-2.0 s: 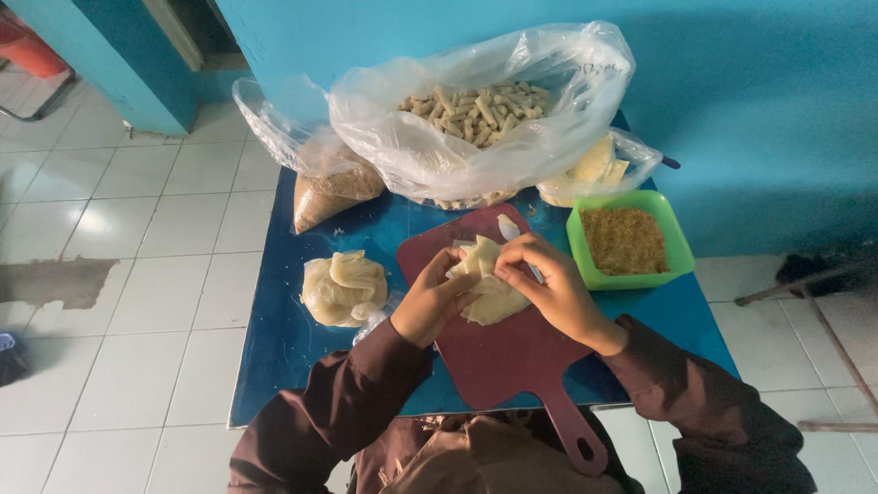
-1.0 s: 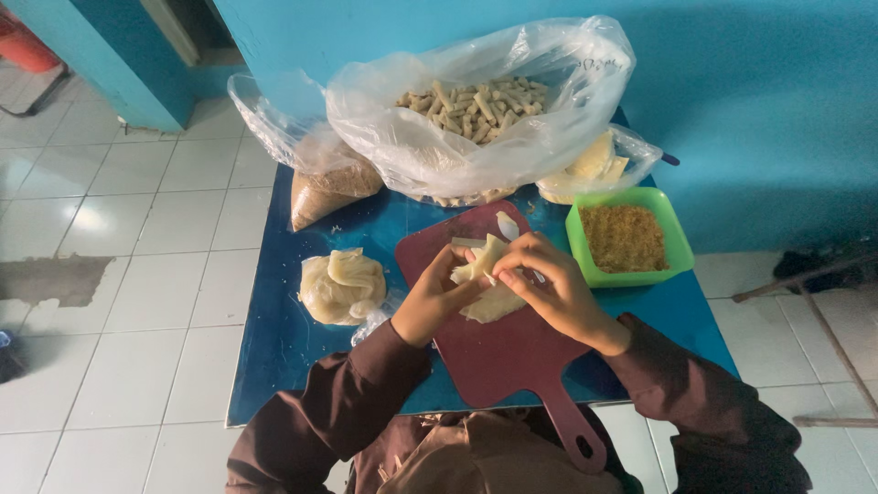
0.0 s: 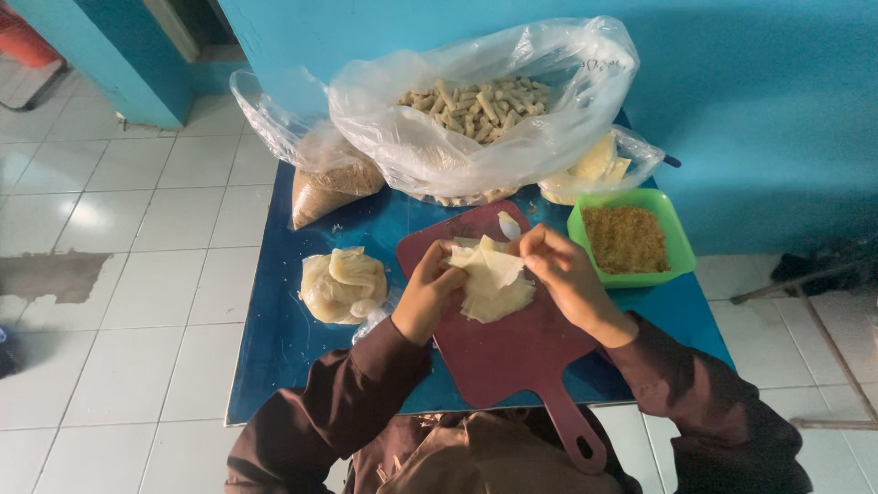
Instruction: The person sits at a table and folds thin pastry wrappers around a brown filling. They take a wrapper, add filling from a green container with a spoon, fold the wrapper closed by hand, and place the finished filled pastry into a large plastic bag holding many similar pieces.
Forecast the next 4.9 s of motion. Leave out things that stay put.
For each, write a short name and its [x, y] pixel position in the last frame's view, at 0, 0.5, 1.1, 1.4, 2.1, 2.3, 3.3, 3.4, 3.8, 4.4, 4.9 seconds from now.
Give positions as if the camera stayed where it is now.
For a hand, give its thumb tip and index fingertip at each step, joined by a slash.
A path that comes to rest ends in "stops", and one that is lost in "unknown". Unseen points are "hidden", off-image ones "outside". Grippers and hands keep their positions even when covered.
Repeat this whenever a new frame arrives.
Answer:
stack of thin pastry wrappers: [473, 268] [433, 315] [448, 341] [452, 352] [446, 359] [446, 359] [488, 281] [484, 284] [479, 278] [449, 337] [444, 340]
thin pastry wrapper: [502, 268] [515, 257] [500, 293] [498, 298] [496, 302] [496, 302] [494, 311] [494, 311] [494, 311] [494, 311] hidden
thin pastry wrapper: hidden hidden hidden hidden hidden hidden hidden hidden hidden [505, 270] [500, 288]
left hand: [461, 273]/[462, 254] [468, 270]/[496, 268] [479, 305]/[478, 280] [476, 317]/[471, 285] [478, 328]/[476, 295] [477, 327]/[474, 297] [470, 280]/[474, 272] [472, 283]/[473, 273] [469, 281]/[469, 267] [476, 278]/[494, 284] [478, 296]/[478, 276]
right hand: [527, 260]/[525, 258] [530, 259]/[527, 255] [518, 280]/[517, 266] [513, 289]/[515, 274] [513, 296]/[509, 279] [511, 297]/[507, 280] [510, 281]/[508, 258] [498, 296]/[500, 276] [511, 285]/[509, 275] [507, 293]/[509, 282] [513, 282]/[507, 267]

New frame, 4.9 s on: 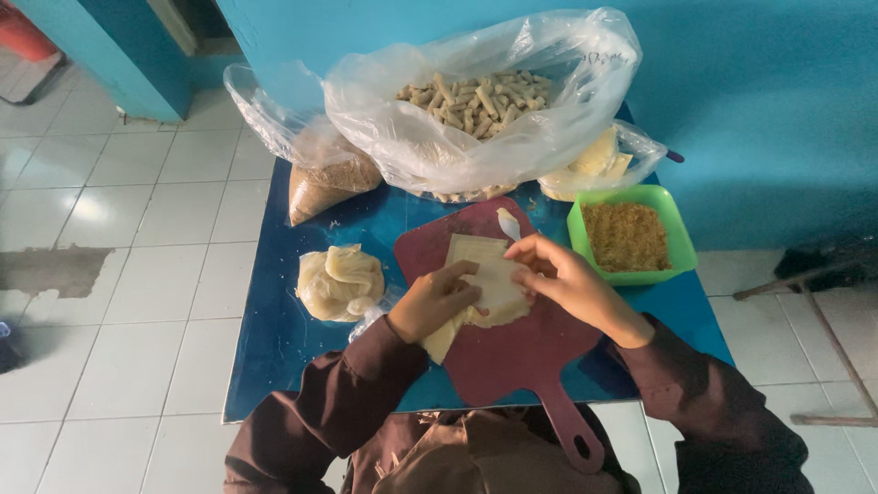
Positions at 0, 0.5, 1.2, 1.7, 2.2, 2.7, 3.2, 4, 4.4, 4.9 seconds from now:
stack of thin pastry wrappers: [443, 336] [447, 357] [469, 297] [494, 284] [490, 284] [469, 296] [467, 296] [454, 313] [450, 319] [452, 335]
thin pastry wrapper: [499, 285] [495, 308] [499, 319] stops
thin pastry wrapper: hidden hidden hidden hidden hidden [522, 278] [510, 273] [504, 280] [503, 277] [500, 272]
left hand: [478, 293]/[477, 273] [479, 319]/[475, 276] [459, 279]/[471, 248] [473, 280]/[483, 274] [474, 280]/[487, 266] [452, 275]/[473, 275] [499, 300]/[484, 280] [481, 278]/[476, 269] [472, 268]/[473, 265] [477, 272]/[494, 285]
right hand: [513, 278]/[507, 263] [511, 309]/[504, 284] [498, 320]/[493, 297] [514, 278]/[512, 258] [503, 297]/[505, 283] [537, 247]/[526, 241] [517, 266]/[515, 257] [523, 263]/[514, 259] [531, 258]/[521, 255] [512, 283]/[509, 275]

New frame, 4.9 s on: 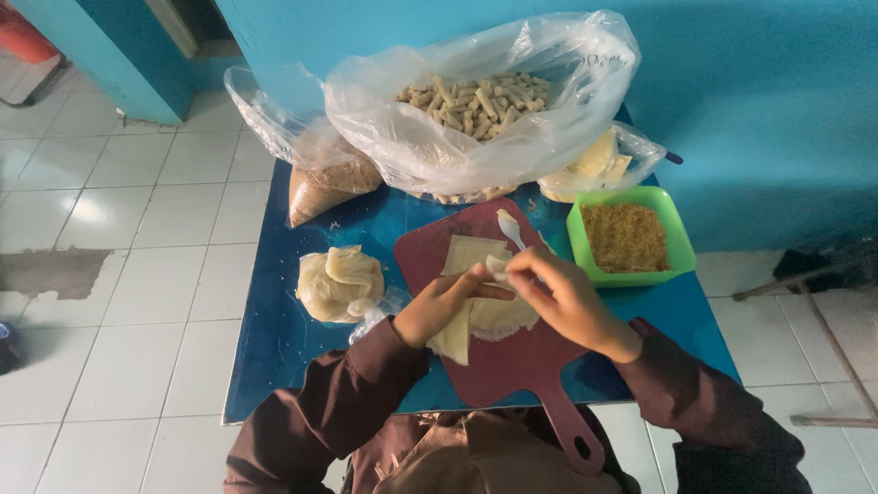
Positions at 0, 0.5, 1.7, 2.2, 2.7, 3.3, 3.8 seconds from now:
stack of thin pastry wrappers: [451, 336] [447, 338] [445, 361] [469, 318] [500, 275] [496, 283] [485, 290]
thin pastry wrapper: [499, 273] [495, 297] [502, 320] stops
left hand: [477, 273]/[494, 286] [478, 292]/[479, 279] [489, 321]/[483, 308] [487, 286]/[489, 278] [482, 299]/[491, 270] [481, 297]/[489, 271] [470, 286]/[476, 272]
right hand: [512, 284]/[509, 276] [511, 284]/[512, 280] [518, 318]/[518, 297] [508, 312]/[506, 283] [517, 273]/[520, 253] [514, 277]/[517, 270] [524, 277]/[520, 273]

